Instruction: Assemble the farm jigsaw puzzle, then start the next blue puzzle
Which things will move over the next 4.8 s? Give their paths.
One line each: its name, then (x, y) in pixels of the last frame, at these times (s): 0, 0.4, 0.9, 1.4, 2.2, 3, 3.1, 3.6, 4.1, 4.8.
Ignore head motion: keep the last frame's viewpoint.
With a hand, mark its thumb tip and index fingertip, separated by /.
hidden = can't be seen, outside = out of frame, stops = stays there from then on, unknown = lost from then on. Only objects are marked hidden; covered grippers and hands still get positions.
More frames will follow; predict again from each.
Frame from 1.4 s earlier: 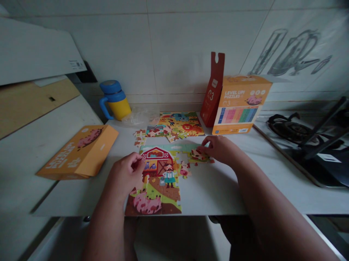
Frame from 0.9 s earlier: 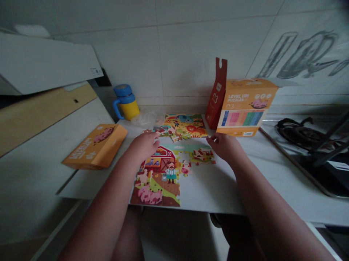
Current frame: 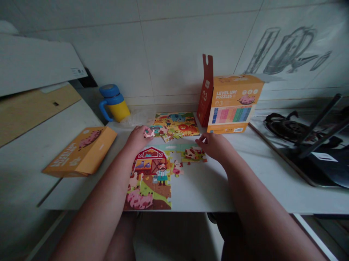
cream puzzle piece with brown patches: (148, 133) (148, 131) (150, 132) (143, 128) (151, 154) hidden hidden hidden hidden hidden
yellow-green puzzle piece: hidden (214, 138) (213, 136) (212, 135) (194, 146) stops
green, cream and brown puzzle piece: (194, 154) (194, 154) (194, 154) (194, 154) (194, 154) (194, 154) (194, 154) (190, 155) (198, 147) hidden
left hand: (152, 137)/(150, 132) (152, 132)/(149, 129) (154, 134)/(151, 129) (144, 127)/(140, 123) (141, 131)/(139, 141) (163, 138)/(164, 134) (167, 139)/(169, 134) (168, 141)/(171, 135) (166, 140)/(167, 134) (165, 141)/(162, 136)
right hand: (197, 141)/(200, 144) (186, 161)/(188, 154) unknown

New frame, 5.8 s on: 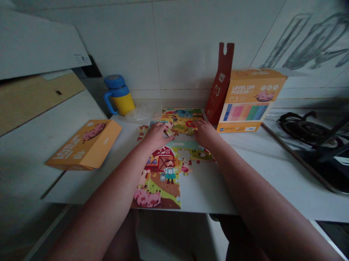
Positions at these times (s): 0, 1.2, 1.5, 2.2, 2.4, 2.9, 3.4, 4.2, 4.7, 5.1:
green grass puzzle piece: (194, 130) (184, 149) (183, 149) (184, 151) (183, 151) (184, 151) stops
left hand: (172, 137)/(168, 133) (172, 137)/(169, 132) (172, 138)/(168, 132) (173, 138)/(169, 132) (172, 138)/(168, 132) (172, 138)/(169, 132) (172, 138)/(169, 132) (172, 138)/(169, 132) (175, 158)/(178, 135) (180, 160)/(183, 153)
right hand: (194, 131)/(191, 126) (186, 154)/(183, 149) (185, 155)/(181, 150) (185, 158)/(184, 149) (185, 157)/(183, 150) (187, 157)/(184, 151) (191, 160)/(186, 151) (190, 160)/(189, 151) (189, 160)/(189, 152) (194, 157)/(191, 152)

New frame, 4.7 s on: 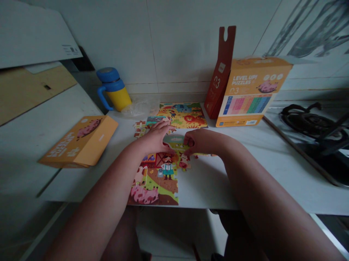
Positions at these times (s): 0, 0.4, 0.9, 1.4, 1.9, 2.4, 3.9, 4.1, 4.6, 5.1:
left hand: (173, 154)/(175, 130) (177, 155)/(181, 148) (183, 155)/(184, 153) (184, 155)/(186, 154) (185, 156)/(186, 155) (182, 156)/(185, 149) (178, 159)/(182, 145) (178, 159)/(182, 147) (179, 159)/(182, 148) (179, 160)/(182, 143)
right hand: (187, 155)/(187, 147) (192, 152)/(189, 147) (194, 151)/(193, 148) (195, 148)/(192, 150) (194, 150)/(195, 152) (191, 153)/(195, 154) (188, 152)/(188, 147) (192, 151)/(189, 147) (192, 150)/(192, 148) (186, 157)/(187, 147)

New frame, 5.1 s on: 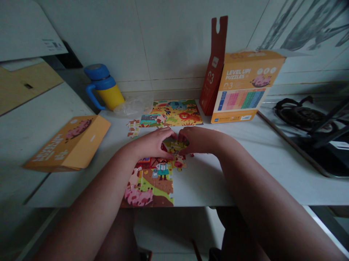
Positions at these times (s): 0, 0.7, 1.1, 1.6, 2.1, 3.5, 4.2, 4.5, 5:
yellow-green puzzle piece: hidden hidden hidden hidden hidden hidden (223, 141) (223, 141) (220, 133)
green, cream and brown puzzle piece: hidden hidden hidden hidden hidden (206, 141) (209, 139) (201, 132) (199, 135)
left hand: (174, 159)/(177, 141) (173, 156)/(176, 146) (175, 154)/(179, 151) (174, 154)/(178, 150) (174, 153)/(175, 153) (173, 153)/(174, 151) (160, 125)/(160, 128) (160, 126)/(160, 129) (149, 123)/(151, 125)
right hand: (182, 155)/(182, 145) (186, 146)/(184, 146) (193, 145)/(191, 142) (189, 150)/(183, 147) (190, 149)/(184, 147) (210, 148)/(209, 139) (209, 147)/(213, 141) (200, 132)/(202, 131) (221, 139)/(226, 138)

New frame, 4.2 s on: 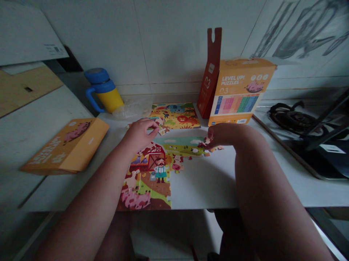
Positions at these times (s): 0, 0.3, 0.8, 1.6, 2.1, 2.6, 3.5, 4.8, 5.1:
yellow-green puzzle piece: (217, 148) (217, 148) (216, 136) (207, 125) (193, 139) (193, 143) (196, 139) hidden hidden
green, cream and brown puzzle piece: (206, 142) (199, 135) (196, 137) stops
pink and reddish-brown puzzle piece: hidden hidden hidden hidden hidden hidden hidden (147, 114) (160, 114)
left hand: (159, 128)/(159, 131) (158, 129)/(158, 131) (148, 126)/(149, 128) (151, 128)/(152, 128) (152, 129)/(153, 129) (152, 129)/(153, 129) (119, 123)/(125, 117) (133, 127)/(132, 126) (133, 126)/(133, 126)
right hand: (207, 150)/(210, 144) (197, 135)/(199, 134) (218, 142)/(223, 141) (207, 129)/(206, 124) (189, 141)/(185, 139) (190, 146)/(183, 140) (202, 138)/(196, 137) (150, 126)/(153, 124) (158, 119)/(158, 115)

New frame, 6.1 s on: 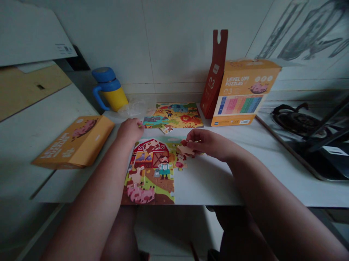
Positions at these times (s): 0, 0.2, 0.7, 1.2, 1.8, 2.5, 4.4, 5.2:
pink and reddish-brown puzzle piece: (185, 149) (184, 152) (185, 156) (190, 155) (184, 176) (198, 169) (229, 162) (229, 162)
left hand: (141, 127)/(142, 126) (141, 126)/(142, 126) (142, 127)/(142, 126) (143, 127)/(142, 127) (143, 127)/(142, 127) (127, 128)/(130, 124) (136, 188)/(144, 175) (140, 176)/(139, 172)
right hand: (184, 146)/(189, 145) (185, 149)/(185, 141) (189, 154)/(192, 152) (189, 154)/(185, 153) (182, 178)/(179, 168) (195, 169)/(190, 165) unknown

